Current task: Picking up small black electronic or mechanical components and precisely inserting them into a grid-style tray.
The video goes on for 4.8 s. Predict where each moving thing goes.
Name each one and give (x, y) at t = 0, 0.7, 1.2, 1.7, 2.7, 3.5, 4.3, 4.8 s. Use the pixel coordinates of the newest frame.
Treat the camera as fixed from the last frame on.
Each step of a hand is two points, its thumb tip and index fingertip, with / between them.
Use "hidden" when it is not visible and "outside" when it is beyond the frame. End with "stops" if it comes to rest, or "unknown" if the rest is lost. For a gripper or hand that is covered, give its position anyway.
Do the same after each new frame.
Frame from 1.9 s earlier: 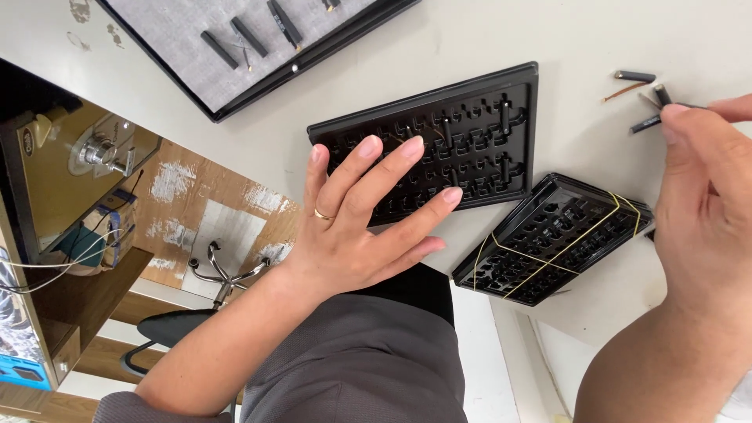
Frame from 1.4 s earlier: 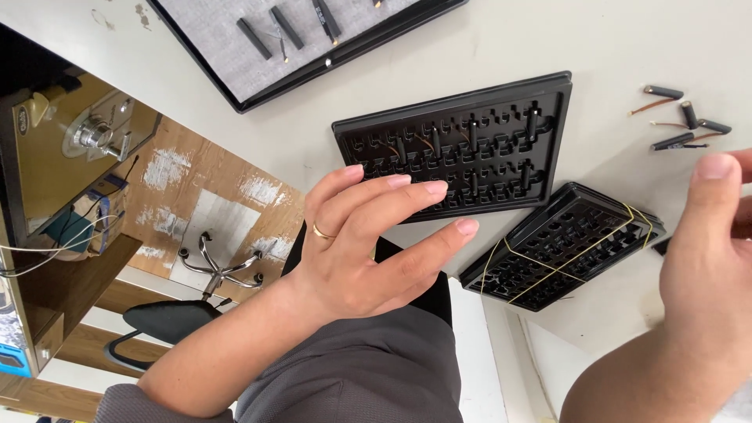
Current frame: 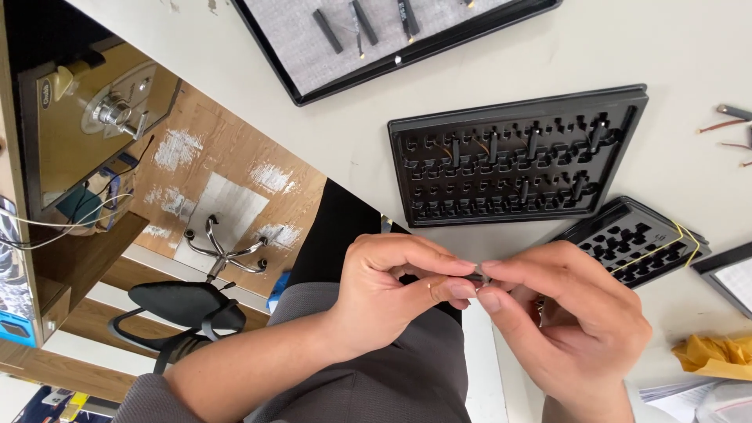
small black component with flex cable: (479, 274) (474, 198) (486, 199) (487, 197) (489, 191) (496, 195) (484, 190) (490, 189)
left hand: (469, 294)/(470, 271) (464, 212)/(451, 218) (457, 206)/(469, 206) (445, 197)/(472, 186) (466, 191)/(469, 208) (455, 175)/(475, 194) (454, 198)/(464, 196) (458, 197)/(473, 200)
right hand: (486, 285)/(493, 268) (544, 188)/(488, 193) (494, 186)/(508, 198) (491, 188)/(502, 183) (501, 206)/(516, 205) (520, 191)/(504, 184) (502, 178)/(495, 185) (568, 210)/(558, 208)

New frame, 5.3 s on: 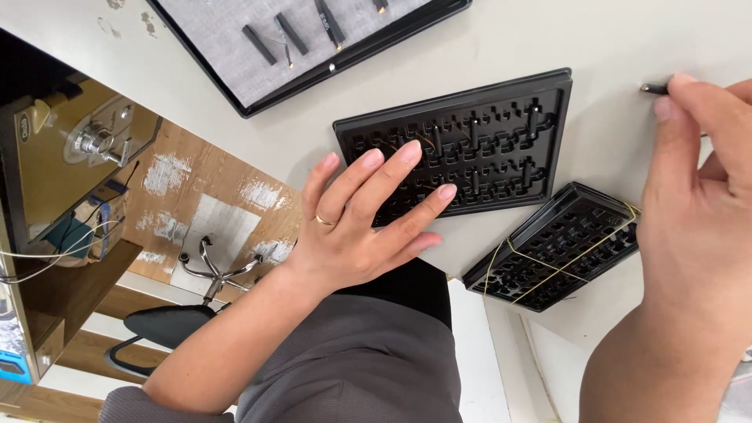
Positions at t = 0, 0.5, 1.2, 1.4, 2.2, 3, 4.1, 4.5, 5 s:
small black component with flex cable: (658, 88) (541, 137) (403, 195) (400, 194) (408, 186) hidden (417, 186) stops
left hand: (439, 241)/(450, 191) (368, 226)/(374, 191) (362, 208)/(373, 180) (363, 195)/(374, 178) (372, 185)/(392, 162) (383, 166)/(438, 167) (379, 178)/(389, 188) (369, 203)/(386, 199) (417, 237)/(430, 200)

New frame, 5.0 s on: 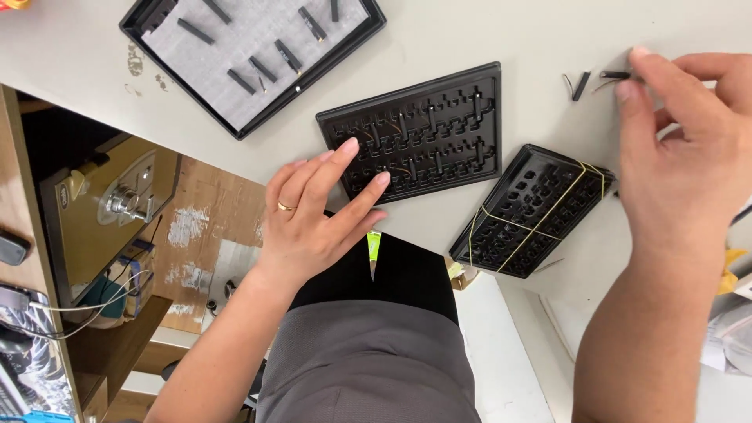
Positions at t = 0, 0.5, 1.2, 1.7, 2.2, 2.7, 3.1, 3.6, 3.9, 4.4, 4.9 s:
small black component with flex cable: (616, 75) (496, 121) (352, 175) (358, 180) (351, 170) (362, 175) (340, 136) (332, 128) stops
left hand: (383, 209)/(386, 175) (375, 211)/(349, 173) (327, 191)/(319, 165) (329, 182)/(330, 173) (316, 171)/(338, 185) (309, 173)/(346, 189) (289, 140)/(327, 150) (292, 134)/(321, 146) (287, 134)/(326, 141) (327, 138)/(320, 127) (340, 156)/(331, 140)

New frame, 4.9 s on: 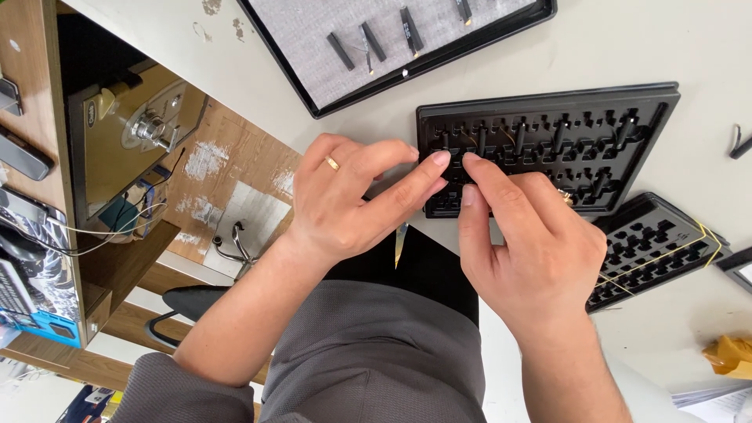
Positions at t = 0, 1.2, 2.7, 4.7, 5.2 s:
small black component with flex cable: (445, 141) hidden (447, 143) (444, 170) (446, 171)
left hand: (444, 175)/(444, 158) (436, 165)/(434, 119) (433, 175)/(452, 153) (429, 250)/(468, 190) (431, 209)/(441, 176)
right hand: (485, 176)/(473, 159) (526, 162)/(516, 166) (543, 204)/(525, 205) unknown

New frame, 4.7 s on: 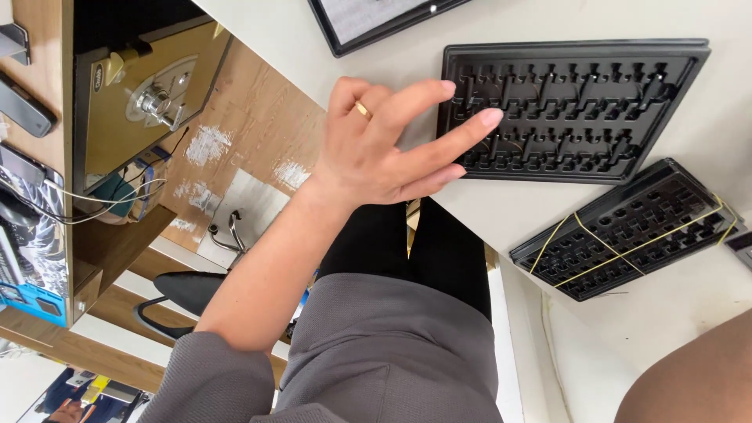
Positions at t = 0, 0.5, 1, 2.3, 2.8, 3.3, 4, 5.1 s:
small black component with flex cable: (469, 89) (472, 91) (475, 81) (470, 62) (474, 59) (476, 59) (483, 63) (468, 64)
left hand: (448, 176)/(491, 117) (450, 139)/(464, 102) (458, 123)/(475, 93) (459, 142)/(478, 86) (471, 121)/(481, 77) (472, 121)/(483, 75) (482, 131)/(495, 71) (449, 101)/(458, 65)

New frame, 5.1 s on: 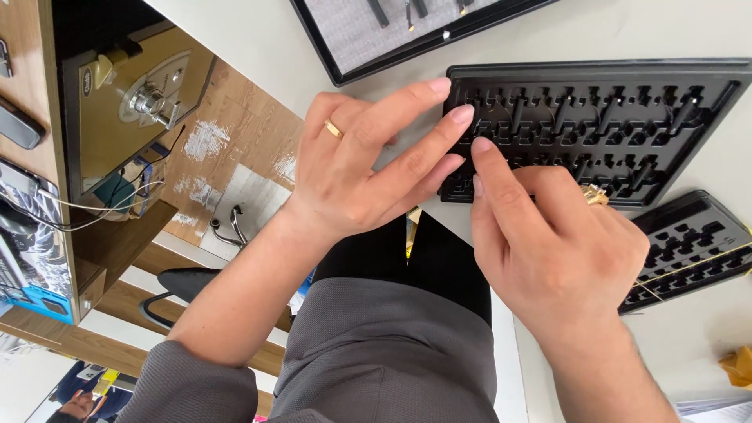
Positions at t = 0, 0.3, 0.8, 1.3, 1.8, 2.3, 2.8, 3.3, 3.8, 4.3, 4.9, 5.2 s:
small black component with flex cable: (476, 119) (481, 118) (482, 117) (478, 122) (476, 116) (474, 109) (479, 111) (483, 112) (485, 134) (537, 273) (687, 307) hidden
left hand: (454, 153)/(464, 112) (459, 126)/(470, 113) (463, 126)/(467, 115) (467, 115)/(458, 107) (455, 129)/(459, 114) (456, 129)/(463, 101) (481, 114)/(467, 122) (489, 127)/(480, 135) (483, 155)/(480, 159) (519, 281)/(498, 272) (684, 323)/(658, 321) outside
right hand: (502, 159)/(481, 143) (504, 158)/(488, 144) (516, 153)/(493, 141) (523, 152)/(497, 141) (522, 161)/(472, 140) (530, 151)/(497, 133) (542, 151)/(503, 141) outside/(729, 284) outside outside outside outside

